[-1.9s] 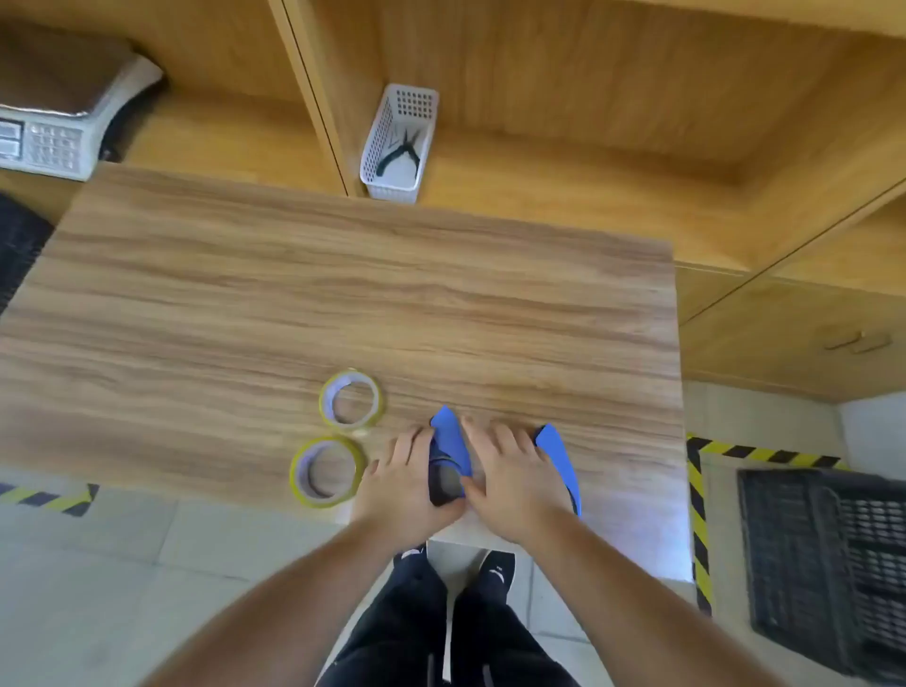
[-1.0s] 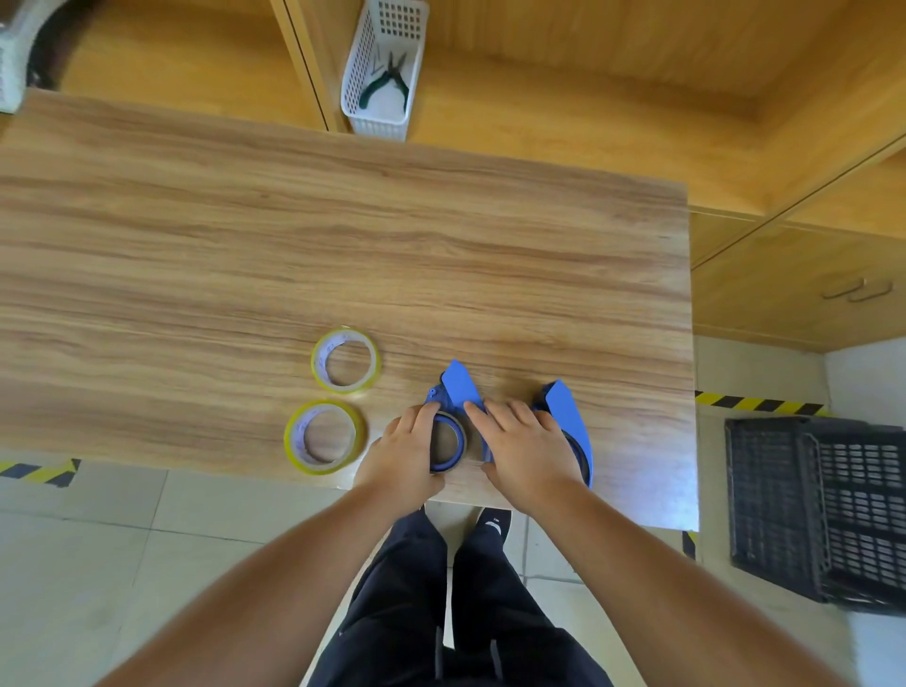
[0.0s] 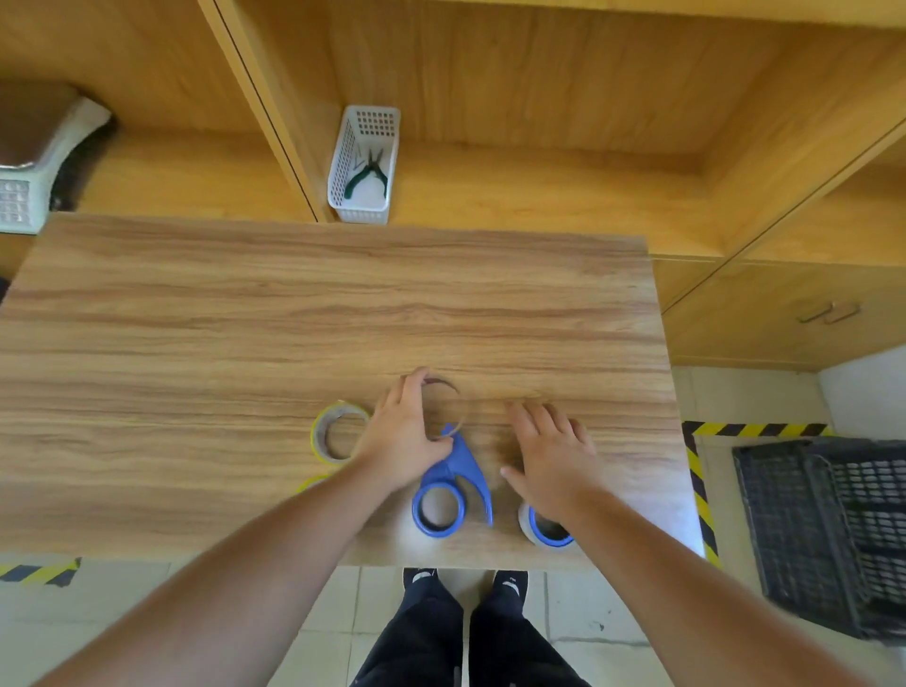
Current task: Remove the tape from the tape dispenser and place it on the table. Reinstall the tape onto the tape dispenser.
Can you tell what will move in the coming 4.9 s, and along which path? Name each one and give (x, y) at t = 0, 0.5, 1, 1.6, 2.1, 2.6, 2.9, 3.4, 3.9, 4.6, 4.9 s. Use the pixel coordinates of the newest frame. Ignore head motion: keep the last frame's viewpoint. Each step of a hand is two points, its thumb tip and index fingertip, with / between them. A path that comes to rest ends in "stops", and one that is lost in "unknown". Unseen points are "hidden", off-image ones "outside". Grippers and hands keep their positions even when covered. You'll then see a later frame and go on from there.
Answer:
blue tape dispenser: (549, 521) (549, 521) (549, 521) (549, 521) (574, 494) (569, 490) (573, 497) (565, 489) stops
thin tape roll with red-printed core: (436, 407) (449, 366) stops
clear tape roll with white core: (545, 524) (545, 524) (545, 524) (558, 519) (552, 526) (564, 525) (558, 470) (557, 379) stops
left hand: (452, 437)/(425, 368) (462, 398)/(440, 341) (492, 419)/(472, 353) (583, 545)/(540, 470) (564, 558)/(544, 484) (572, 558)/(555, 476) (572, 506)/(551, 425) (573, 407)/(548, 343) (567, 399)/(548, 337) (393, 432)/(338, 390) (376, 456)/(320, 409)
right hand: (505, 463)/(516, 397) (545, 432)/(566, 385) (555, 452)/(570, 405) (587, 537)/(576, 472) (616, 528)/(588, 470) (610, 525)/(585, 467) (601, 521)/(591, 455) (607, 436)/(618, 381) (588, 427)/(603, 374) (464, 451)/(469, 396) (448, 467)/(454, 410)

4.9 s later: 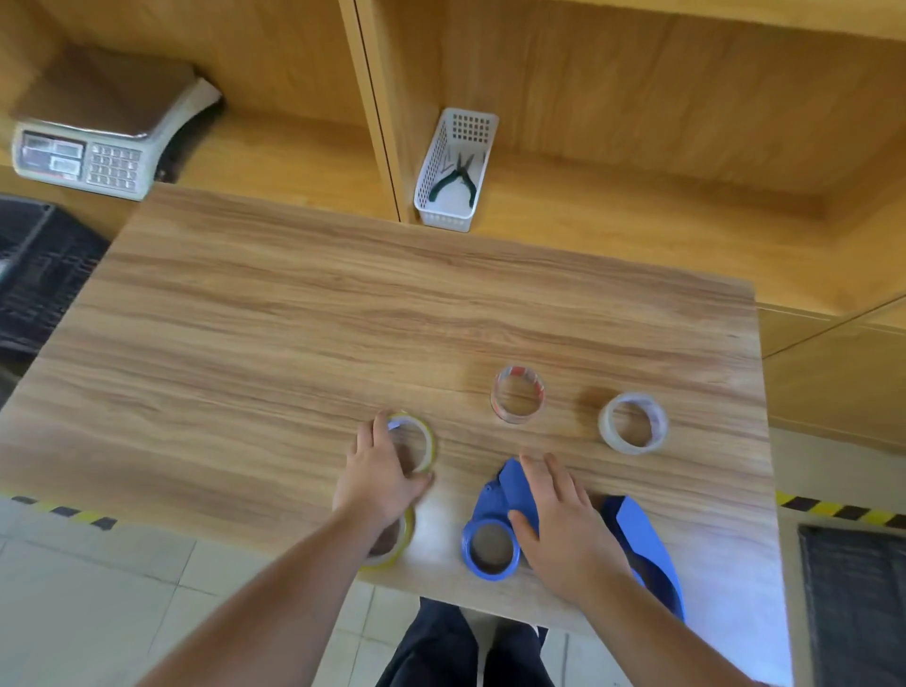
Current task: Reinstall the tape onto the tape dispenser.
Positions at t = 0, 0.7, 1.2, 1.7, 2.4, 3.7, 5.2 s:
blue tape dispenser: (501, 517) (509, 512) (513, 509) (507, 508) (520, 511) (520, 511) (507, 509)
blue tape dispenser: (640, 550) (640, 550) (640, 550) (640, 550) (640, 550) (656, 566) (648, 604)
yellow tape roll: (406, 445) (480, 550) (501, 548) (491, 547) hidden (510, 558) (495, 545)
yellow tape roll: (385, 535) (385, 535) (385, 535) (385, 535) (380, 521) (643, 601) (625, 605)
left hand: (433, 476)/(382, 415) (512, 598)/(455, 506) (531, 588)/(475, 512) (511, 570)/(456, 504) (400, 563)/(353, 482) (677, 647)/(603, 553) (485, 539)/(470, 511)
right hand: (514, 506)/(529, 444) (544, 569)/(531, 493) (552, 568)/(532, 496) (534, 561)/(523, 489) (435, 545)/(433, 481) (706, 602)/(674, 539) (509, 537)/(541, 488)

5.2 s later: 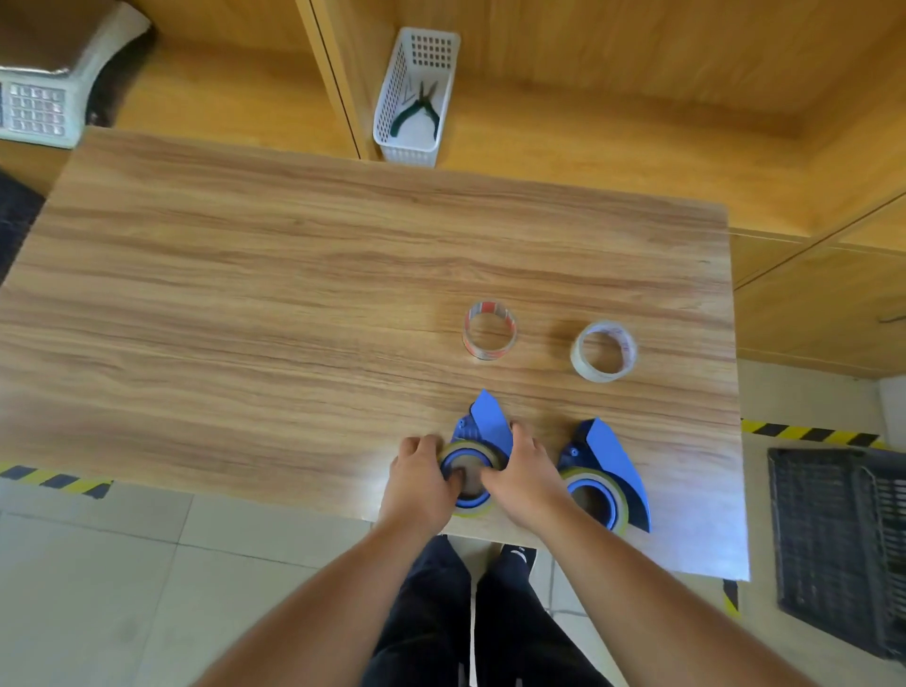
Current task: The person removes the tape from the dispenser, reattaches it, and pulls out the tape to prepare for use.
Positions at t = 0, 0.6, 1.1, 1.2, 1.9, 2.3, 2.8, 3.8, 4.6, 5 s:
blue tape dispenser: (481, 442) (503, 429) (593, 415) (627, 410) (697, 453) (663, 470) (643, 531) (638, 562) (563, 564) (524, 462)
yellow tape roll: (470, 475) (488, 464) (561, 467) (585, 467) (741, 596) (710, 602) (674, 603) (675, 661) (598, 658) (509, 529)
left hand: (460, 471)/(446, 446) (474, 458)/(466, 441) (550, 452)/(544, 430) (571, 461)/(559, 427) (850, 640)/(814, 543) (786, 542)/(739, 549) (770, 467)/(744, 478) (643, 427)/(629, 456) (555, 492)/(591, 527) (448, 416)/(449, 420)
right hand: (482, 465)/(513, 419) (499, 458)/(523, 417) (581, 456)/(585, 407) (599, 453)/(607, 408) (698, 551)/(641, 494) (668, 567)/(606, 521) (662, 611)/(609, 576) (658, 641)/(613, 604) (573, 619)/(583, 651) (515, 537)/(497, 500)

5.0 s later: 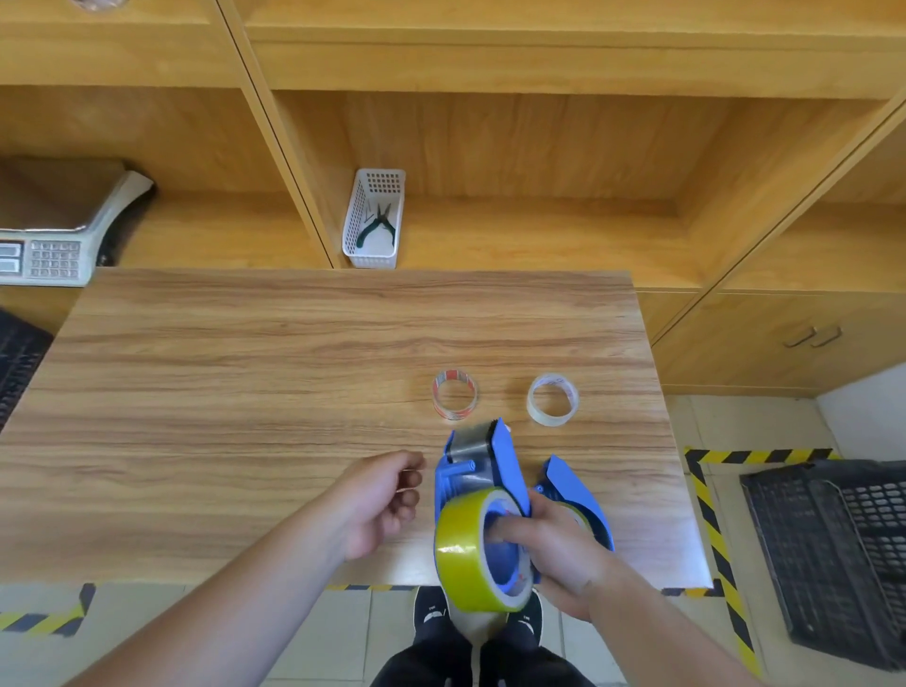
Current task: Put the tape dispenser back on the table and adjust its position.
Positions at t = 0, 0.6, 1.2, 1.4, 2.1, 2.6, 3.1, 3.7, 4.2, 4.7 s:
blue tape dispenser: (481, 484) (431, 483) (432, 490) (432, 493) (467, 496) stops
blue tape dispenser: (572, 499) (572, 499) (572, 499) (572, 499) (572, 499) (564, 504) (582, 508) (624, 438) (620, 450) (600, 481)
yellow tape roll: (483, 550) (430, 530) stops
yellow tape roll: (554, 533) (554, 533) (554, 533) (554, 533) (554, 533) (562, 539) (580, 542) (619, 485) (651, 522) (643, 559)
left hand: (423, 463)/(424, 466) (413, 513)/(409, 499) (415, 520)/(414, 507) (413, 522)/(415, 510) (488, 508)/(485, 484) (554, 533)/(526, 508) (564, 538)/(549, 510) (597, 479)/(585, 455) (649, 518)/(634, 462) (613, 513)/(609, 506)
right hand: (482, 545)/(466, 519) (441, 521)/(446, 503) (450, 528)/(460, 497) (449, 529)/(459, 498) (534, 506)/(550, 469) (572, 529)/(588, 486) (586, 530)/(596, 494) (621, 479)/(615, 447) (640, 523)/(596, 501) (630, 552)/(588, 536)

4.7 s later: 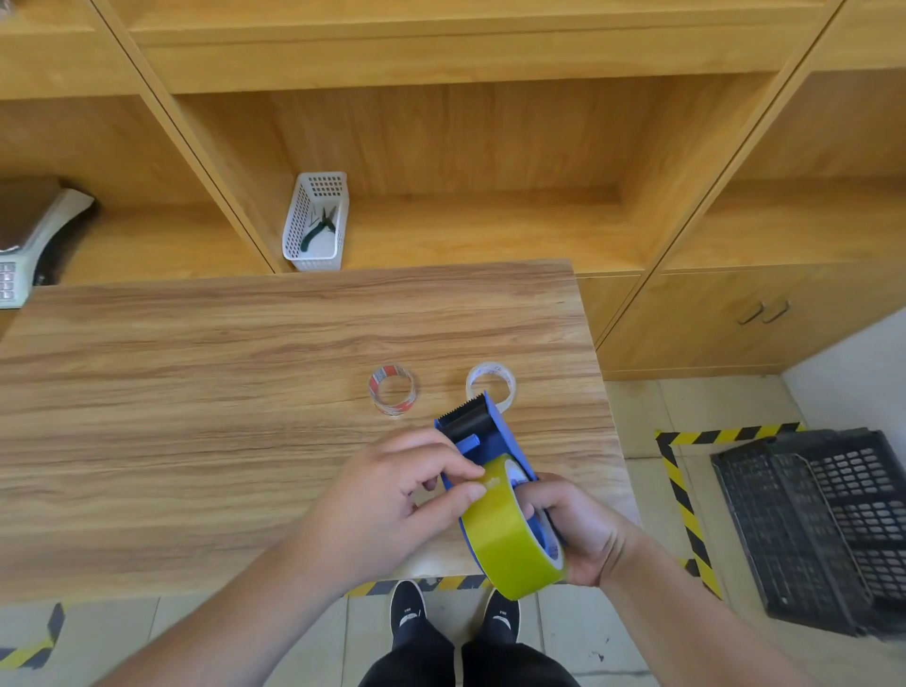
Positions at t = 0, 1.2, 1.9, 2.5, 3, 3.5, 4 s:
blue tape dispenser: (484, 456) (450, 496) (452, 525) (461, 537) (500, 490) (493, 496) (487, 495)
yellow tape roll: (511, 527) (489, 567) (492, 603) (488, 612) (488, 541) (486, 519) (482, 518)
left hand: (475, 483)/(479, 477) (447, 431)/(437, 443) (440, 455)/(429, 461) (460, 488)/(455, 502) (427, 487)/(435, 493) (473, 531)/(469, 520) (471, 534)/(465, 520)
right hand: (511, 523)/(468, 510) (471, 555)/(431, 545) (479, 588)/(434, 566) (474, 601)/(436, 572) (492, 543)/(484, 520) (505, 518)/(509, 501) (502, 519)/(507, 488)

